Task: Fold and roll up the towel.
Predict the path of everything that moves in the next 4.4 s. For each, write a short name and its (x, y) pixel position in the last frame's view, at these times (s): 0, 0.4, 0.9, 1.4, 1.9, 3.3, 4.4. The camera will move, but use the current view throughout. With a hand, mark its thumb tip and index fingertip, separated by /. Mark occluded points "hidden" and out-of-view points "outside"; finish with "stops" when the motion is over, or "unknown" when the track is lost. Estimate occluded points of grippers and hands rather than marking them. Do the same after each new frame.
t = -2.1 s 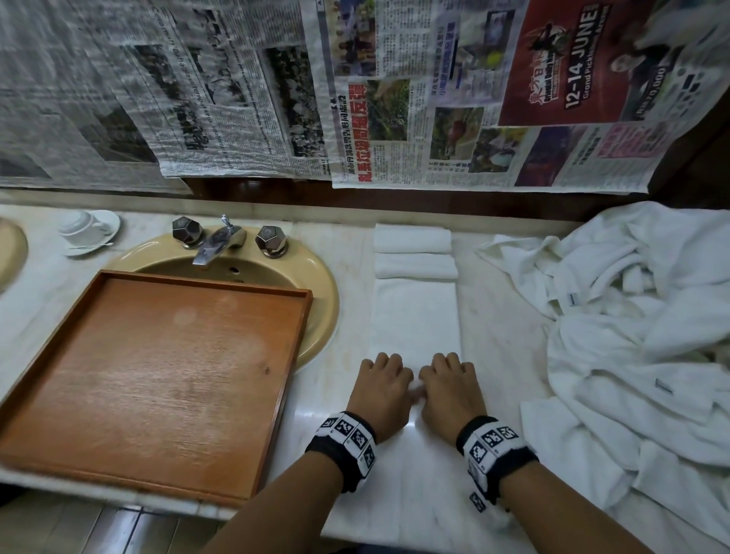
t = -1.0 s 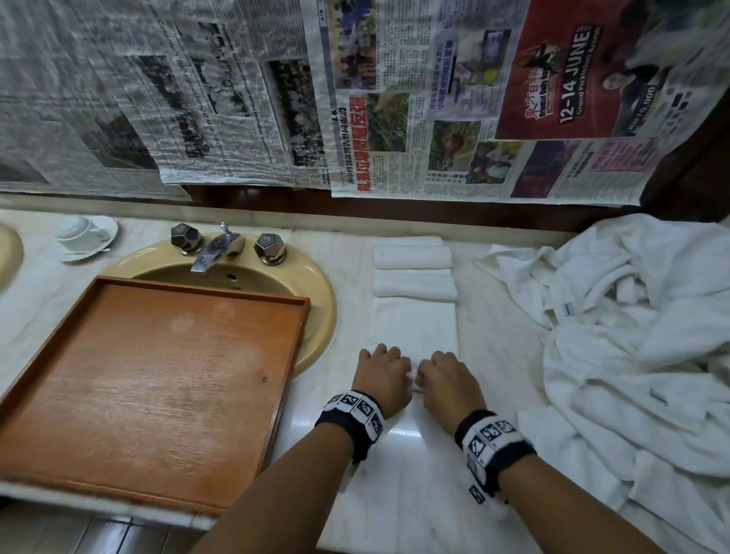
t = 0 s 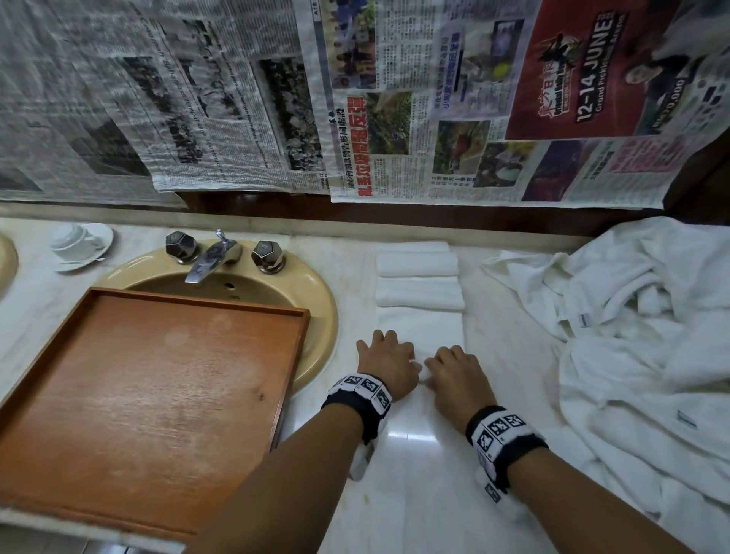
white hand towel: (421, 319) (423, 341) (418, 334) (420, 326) (420, 317) (415, 345) (409, 327)
left hand: (414, 363)/(407, 358) (384, 428)/(396, 418) (408, 403)/(405, 399) (411, 379)/(408, 375) (405, 383)/(408, 379) (412, 402)/(405, 396) (399, 403)/(405, 382)
right hand: (441, 396)/(432, 382) (424, 409)/(421, 403) (429, 409)/(421, 399) (423, 419)/(427, 402) (427, 360)/(426, 367) (438, 456)/(427, 425) (417, 373)/(424, 377)

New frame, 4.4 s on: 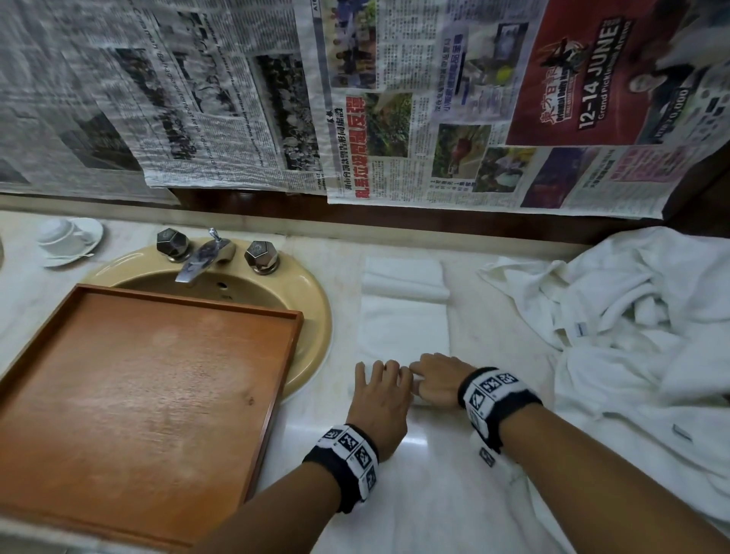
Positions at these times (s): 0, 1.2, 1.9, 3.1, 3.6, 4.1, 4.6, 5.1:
white hand towel: (404, 332) (405, 353) (406, 335) (419, 381) (422, 403) (420, 403) (420, 423) (417, 395)
left hand: (392, 410)/(399, 389) (391, 414)/(392, 406) (392, 392)/(394, 368) (415, 402)/(399, 393) (402, 439)/(400, 431) (410, 393)/(399, 394) (407, 420)/(401, 415) (415, 362)/(403, 367)
right hand: (411, 380)/(418, 384) (414, 409)/(417, 393) (418, 373)/(419, 368) (419, 431)/(433, 413) (420, 437)/(423, 417) (426, 450)/(428, 406) (426, 420)/(424, 404) (414, 441)/(431, 391)

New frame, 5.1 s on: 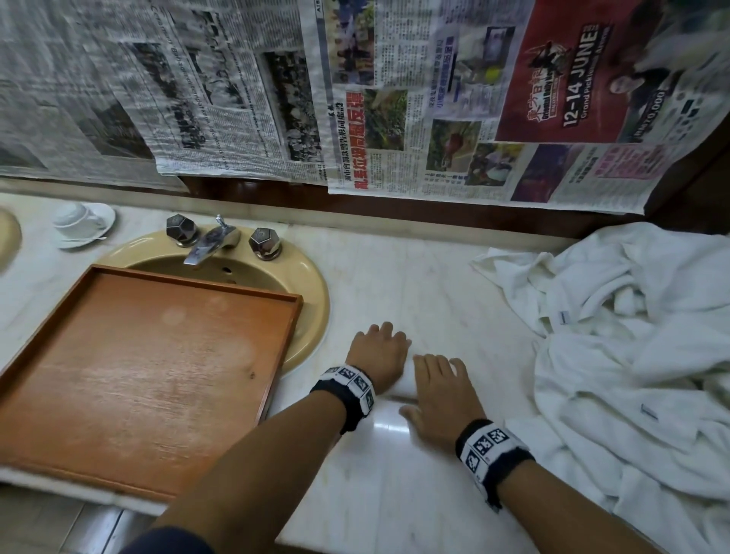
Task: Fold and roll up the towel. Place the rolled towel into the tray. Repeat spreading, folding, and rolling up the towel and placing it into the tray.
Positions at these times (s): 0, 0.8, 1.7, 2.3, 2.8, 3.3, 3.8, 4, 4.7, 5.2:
white hand towel: (407, 375) (397, 354) (246, 325) (279, 321) (258, 323) (262, 336) stops
white hand towel with label: hidden hidden hidden hidden hidden (648, 291) (677, 277) (671, 271) (673, 198) (422, 350)
left hand: (406, 343)/(395, 348) (388, 363)/(378, 357) (256, 329)/(233, 310) (284, 326)/(259, 308) (299, 324)/(279, 290) (399, 363)/(397, 336) (471, 346)/(461, 316) (472, 344)/(461, 315) (473, 345)/(461, 318) (352, 392)/(348, 378)
right hand: (403, 415)/(420, 371) (399, 385)/(415, 363) (323, 358)/(345, 331) (321, 357)/(346, 332) (323, 356)/(348, 333) (453, 349)/(466, 328) (662, 286)/(704, 265) (648, 274)/(687, 268) outside (514, 251)/(508, 263)

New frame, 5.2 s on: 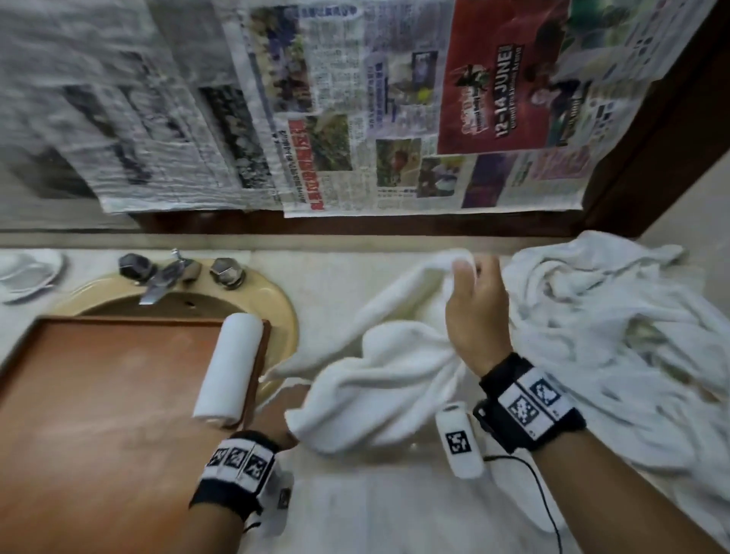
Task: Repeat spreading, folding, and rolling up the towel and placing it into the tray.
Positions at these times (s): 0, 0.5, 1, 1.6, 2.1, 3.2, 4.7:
white hand towel with label: (388, 366) (372, 448) (386, 458) (387, 428) (389, 370) (416, 364) (380, 347)
left hand: (328, 414)/(324, 401) (338, 412)/(344, 367) (353, 385)/(350, 369) (390, 308)/(378, 310) (362, 334)/(350, 339) (397, 293)/(405, 285) (360, 321)/(353, 306)
right hand: (465, 258)/(462, 269) (376, 400)/(377, 361) (435, 372)/(428, 380) (407, 297)/(395, 299) (462, 215)/(451, 233) (421, 279)/(404, 275) (430, 324)/(421, 312)

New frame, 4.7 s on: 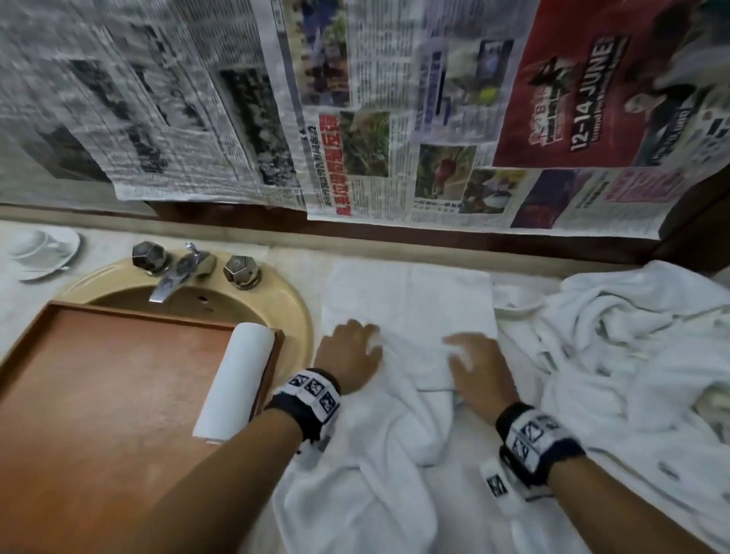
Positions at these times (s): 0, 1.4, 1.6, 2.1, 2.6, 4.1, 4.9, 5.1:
white hand towel with label: (399, 383) (377, 380) (385, 381) (388, 374) (398, 411) (411, 414) (398, 441) (400, 459)
left hand: (378, 344)/(372, 324) (295, 335)/(280, 346) (328, 405)/(308, 417) (336, 460)/(328, 420) (290, 405)/(287, 399) (310, 442)/(302, 440) (288, 455)/(282, 453) (284, 499)/(273, 490)
right hand: (456, 356)/(447, 340) (508, 357)/(517, 361) (454, 408)/(468, 425) (416, 438)/(413, 451) (496, 388)/(500, 390) (485, 454)/(483, 466) (469, 461)/(479, 473) (471, 507)/(491, 511)

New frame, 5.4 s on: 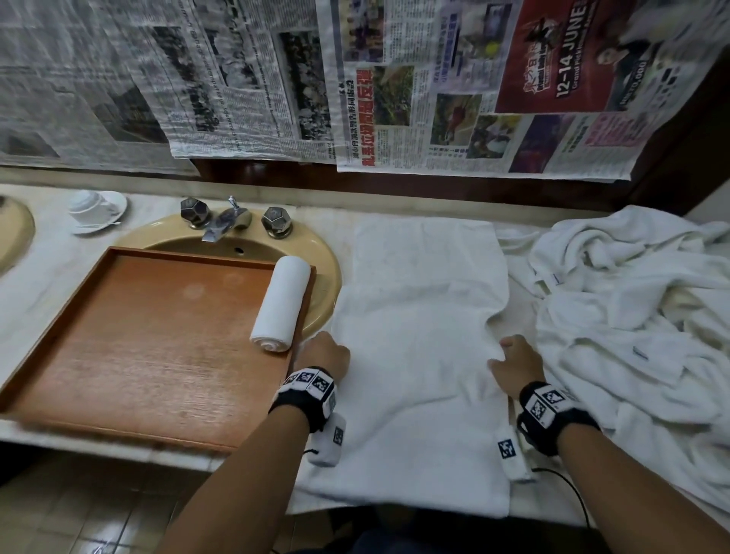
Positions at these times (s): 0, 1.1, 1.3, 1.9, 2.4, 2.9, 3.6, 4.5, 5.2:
white hand towel with label: (420, 352) (430, 346) (428, 348) (429, 334) (420, 325) (423, 329) (421, 342) (418, 352) (417, 344)
left hand: (336, 348)/(326, 345) (422, 380)/(409, 338) (400, 343)/(373, 313) (430, 297)/(426, 269) (423, 267)/(417, 243) (401, 244)/(387, 224) (435, 355)/(424, 322) (371, 394)/(353, 353) (422, 408)/(414, 365)
right hand: (494, 362)/(503, 347) (439, 370)/(447, 333) (452, 337)/(467, 309) (434, 295)/(431, 266) (424, 275)/(425, 251) (484, 263)/(499, 242) (434, 356)/(443, 321) (464, 409)/(479, 379) (443, 395)/(457, 359)

